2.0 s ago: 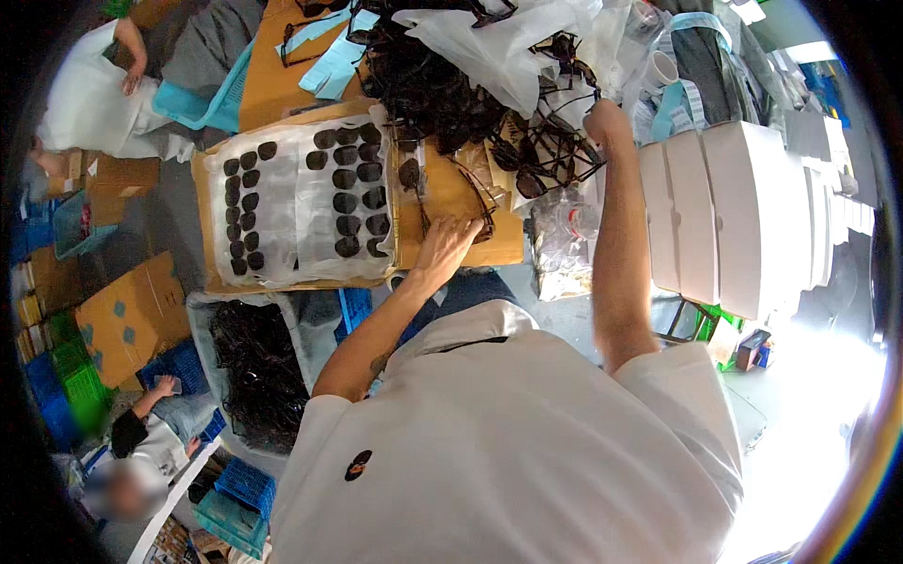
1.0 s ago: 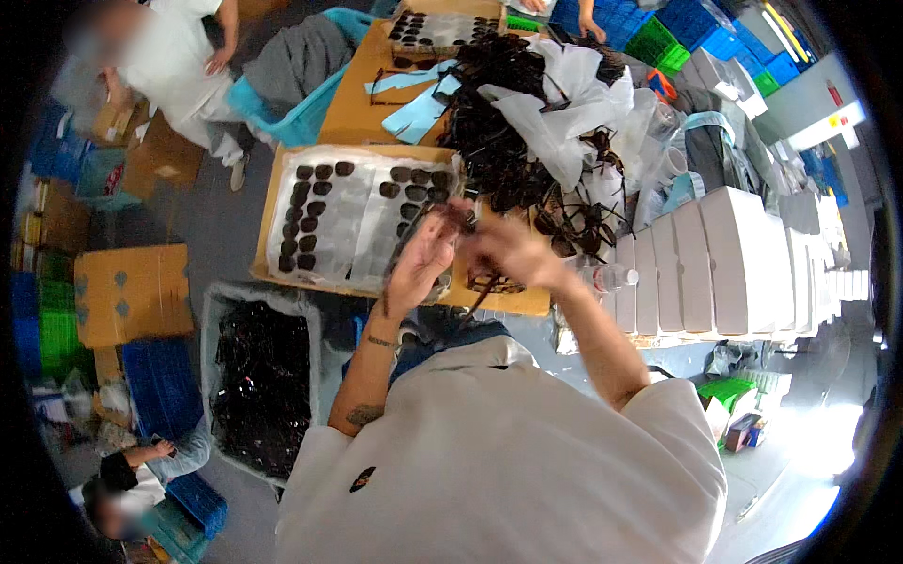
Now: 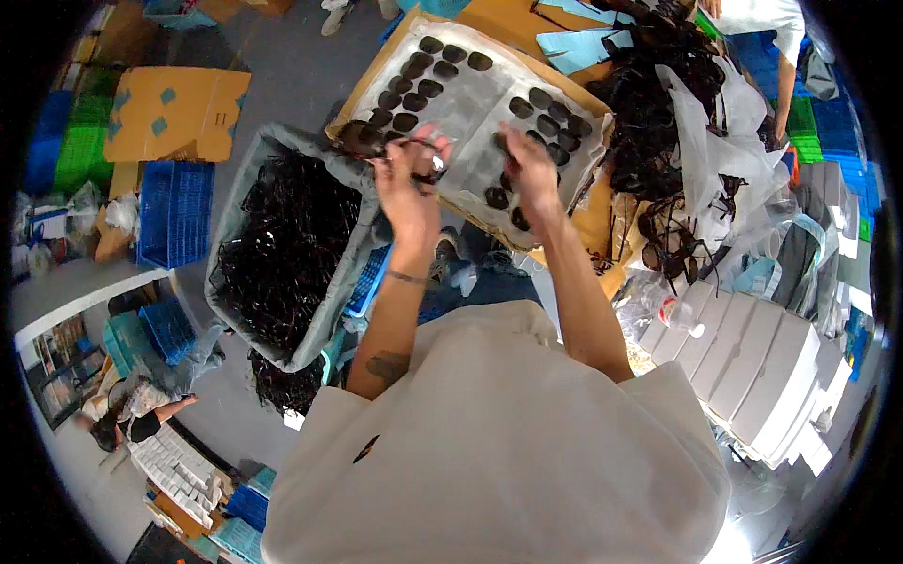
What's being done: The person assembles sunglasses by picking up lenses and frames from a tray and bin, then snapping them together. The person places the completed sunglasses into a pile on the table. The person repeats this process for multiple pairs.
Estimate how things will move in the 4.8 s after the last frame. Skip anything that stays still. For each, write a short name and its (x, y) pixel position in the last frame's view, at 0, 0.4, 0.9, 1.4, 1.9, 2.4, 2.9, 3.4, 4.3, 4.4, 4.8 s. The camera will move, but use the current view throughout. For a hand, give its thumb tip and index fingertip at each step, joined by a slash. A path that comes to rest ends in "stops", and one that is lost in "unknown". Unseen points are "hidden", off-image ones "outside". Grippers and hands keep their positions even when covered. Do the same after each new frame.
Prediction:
dark-framed sunglasses: (395, 149) (373, 183) (496, 166) (425, 147) (325, 215) (408, 171) (598, 229) (590, 250) hidden hidden hidden
dark-framed sunglasses: hidden hidden hidden hidden hidden hidden hidden (682, 248) (736, 202) (773, 222) (694, 205)
dark tinted lens: (502, 142) (519, 122) (508, 123) stops
left hand: (392, 146)/(413, 134) (355, 181)/(384, 176) (442, 165)/(455, 125) (422, 144)/(434, 134) (312, 208)/(327, 194) (386, 169)/(421, 163) (592, 247)/(602, 251) (573, 272)/(601, 234) (561, 272)/(581, 236) (574, 275)/(587, 240) (658, 200)/(667, 200)
right hand: (507, 144)/(502, 130) (515, 122)/(526, 117) (502, 198)/(491, 177) (461, 159)/(464, 133) (472, 83)/(486, 93) (469, 180)/(472, 156) (588, 243)/(594, 224) (681, 252)/(692, 241) (740, 210)/(739, 213) (771, 230)/(769, 233) (688, 233)/(690, 218)

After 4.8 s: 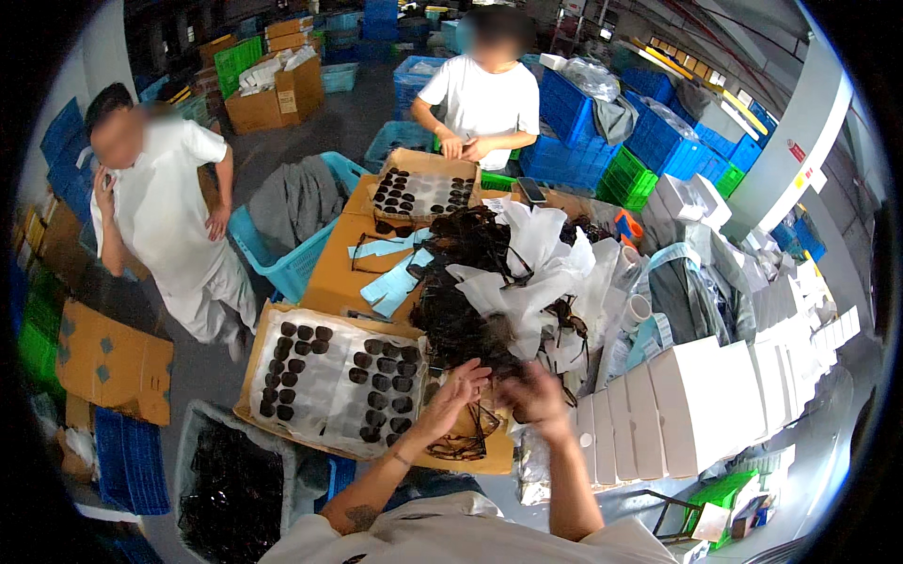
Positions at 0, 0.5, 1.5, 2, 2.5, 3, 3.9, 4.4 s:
dark-framed sunglasses: (501, 364) (423, 398) (289, 452) (271, 479) (335, 454) (404, 417) (272, 502) (294, 453)
dark tinted lens: hidden hidden (412, 421) (359, 389) stops
left hand: (466, 382)/(481, 374) (425, 414)/(430, 403) (292, 452)/(297, 454) (299, 479)/(289, 481) (338, 451)/(330, 456) (408, 435)/(416, 419) (265, 499)/(274, 493) (289, 442)/(285, 433)
right hand: (508, 387)/(504, 375) (427, 425)/(414, 418) (413, 423)/(407, 411) (357, 387)/(366, 377) (378, 425)/(364, 405) (410, 442)/(402, 426) (329, 358)/(333, 352) (353, 487)/(344, 471)

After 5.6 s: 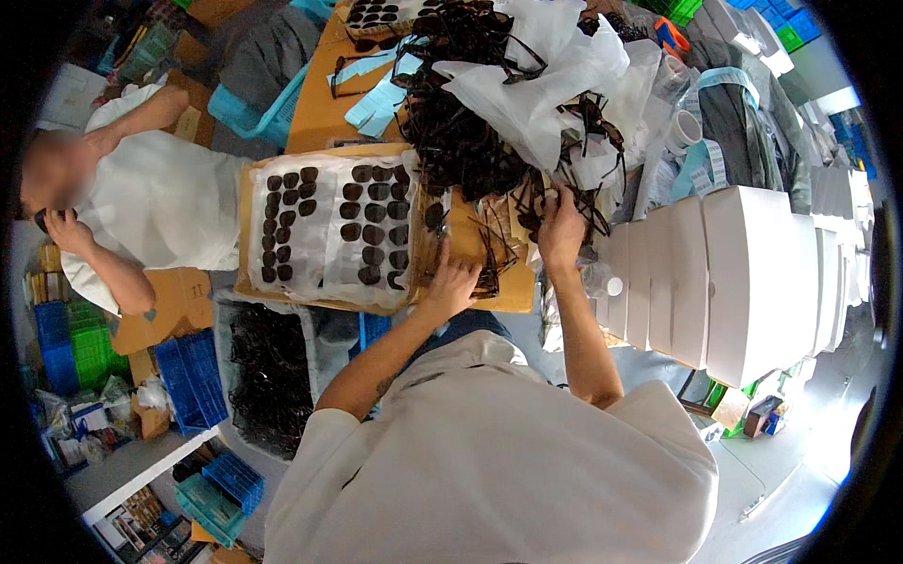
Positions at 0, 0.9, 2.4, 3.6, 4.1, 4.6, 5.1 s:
dark-framed sunglasses: (543, 209) (403, 247) (284, 356) (388, 279) (277, 355) (279, 363) (476, 271)
dark tinted lens: hidden hidden hidden hidden (350, 272) (340, 252) (343, 251)
left hand: (471, 305)/(474, 267) (367, 212)/(394, 215) (276, 359)/(284, 347) (371, 286)/(365, 270) (271, 354)/(277, 338) (268, 364)/(284, 359) (475, 265)/(480, 254)
right hand: (553, 202)/(559, 188) (451, 294)/(437, 287) (331, 222)/(328, 216) (371, 289)/(365, 281) (357, 274)/(364, 269) (355, 261)/(362, 247) (549, 245)/(551, 236)

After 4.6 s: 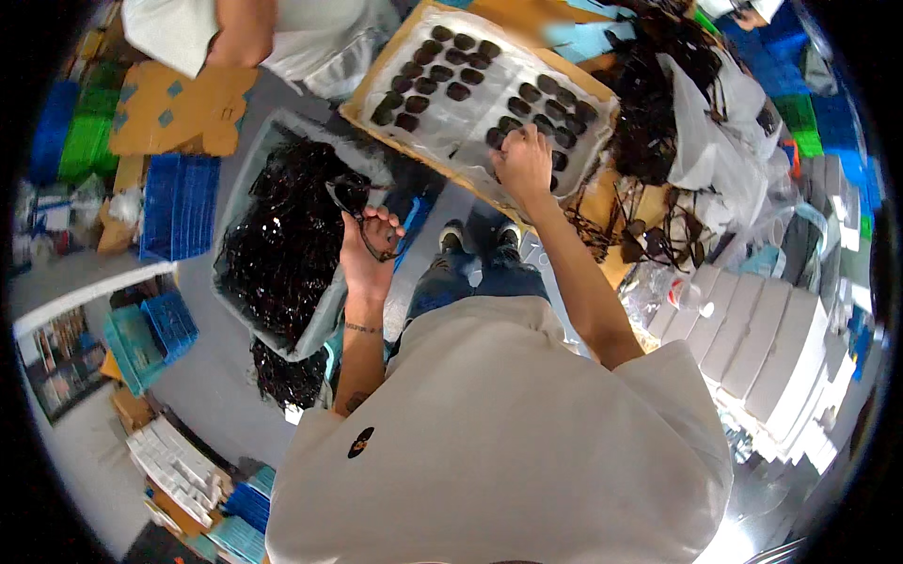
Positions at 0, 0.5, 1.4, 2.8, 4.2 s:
dark-framed sunglasses: (363, 216) (610, 233) hidden hidden hidden
dark-framed sunglasses: hidden (682, 248) (777, 219) (565, 207) (432, 196)
left hand: (345, 211)/(373, 214) (612, 228)/(619, 221) (611, 254)/(623, 208) (565, 198)/(568, 179) (429, 197)/(424, 204)
right hand: (497, 155)/(511, 147) (680, 250)/(687, 244) (794, 233)/(791, 232) (552, 198)/(544, 184) (456, 169)/(454, 148)

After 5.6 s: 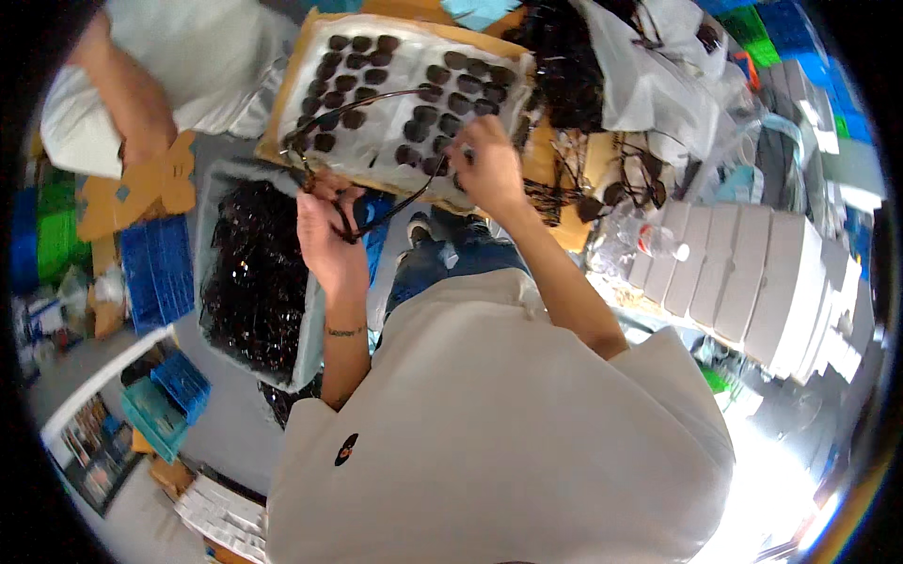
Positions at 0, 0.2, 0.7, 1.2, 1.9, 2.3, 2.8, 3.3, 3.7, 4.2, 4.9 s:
dark-framed sunglasses: (327, 190) (567, 196) (553, 195) hidden hidden hidden hidden hidden hidden hidden hidden
dark-framed sunglasses: hidden hidden (609, 193) (679, 117) (448, 201) (308, 215) (305, 257) (395, 171) (430, 185) (286, 221) (299, 181)
dark tinted lens: hidden hidden hidden hidden hidden (384, 179) (366, 139) (360, 143) stops
dark tinted lens: hidden hidden hidden hidden hidden hidden hidden hidden hidden (424, 96) (433, 53)
left hand: (320, 200)/(342, 195) (536, 201)/(543, 188) (559, 205)/(554, 181) (556, 190)/(557, 165) (454, 210)/(462, 193) (297, 215)/(316, 195) (292, 252)/(304, 237) (336, 188)/(352, 154) (422, 191)/(422, 176) (276, 226)/(294, 214) (282, 192)/(306, 190)
right hand: (464, 149)/(472, 142) (606, 180)/(608, 172) (580, 215)/(583, 215) (693, 141)/(672, 140) (447, 227)/(434, 201) (388, 186)/(378, 167) (360, 136)/(365, 119) (402, 193)/(393, 186) (425, 189)/(426, 186) (397, 107)/(411, 108) (438, 56)/(446, 37)

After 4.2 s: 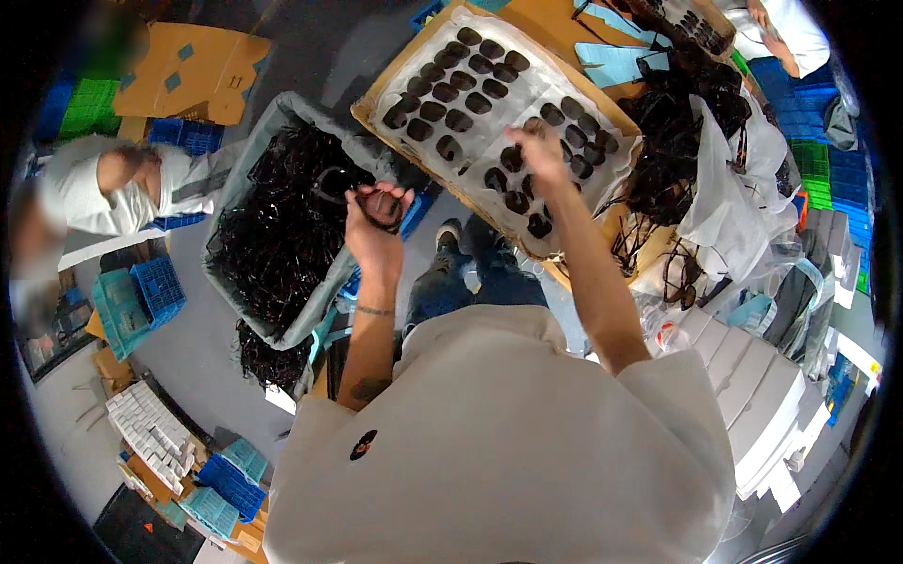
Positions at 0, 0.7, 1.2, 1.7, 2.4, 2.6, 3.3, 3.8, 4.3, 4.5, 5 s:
dark-framed sunglasses: (361, 196) (408, 172) (600, 258) (600, 269) hidden hidden hidden hidden hidden hidden hidden
dark-framed sunglasses: hidden hidden (695, 275) (677, 262) (752, 300) (753, 278) (539, 222) (367, 178) (355, 226) (377, 215) (391, 211)
dark tinted lens: (531, 128) (557, 93) (551, 89) (551, 89) (551, 89) (551, 89) (551, 89) (551, 89) (551, 89) (551, 89) hidden
dark tinted lens: hidden hidden hidden hidden hidden hidden hidden (500, 158) (502, 121) (533, 96) (524, 89)
left hand: (348, 196)/(372, 193) (386, 176)/(411, 183) (599, 254)/(607, 241) (609, 269)/(601, 242) (604, 279)/(609, 283) (598, 271)/(607, 264) (531, 232)/(528, 213) (360, 175)/(390, 162) (345, 223)/(362, 217) (368, 208)/(385, 208) (384, 203)/(400, 201)
right hand: (507, 129)/(517, 135) (565, 100)/(578, 86) (706, 297)/(712, 291) (658, 257)/(661, 258) (766, 325)/(770, 308) (740, 333)/(757, 291) (515, 228)/(522, 204) (498, 159)/(494, 147) (503, 121)/(511, 112) (535, 99)/(539, 94) (535, 86)/(538, 81)

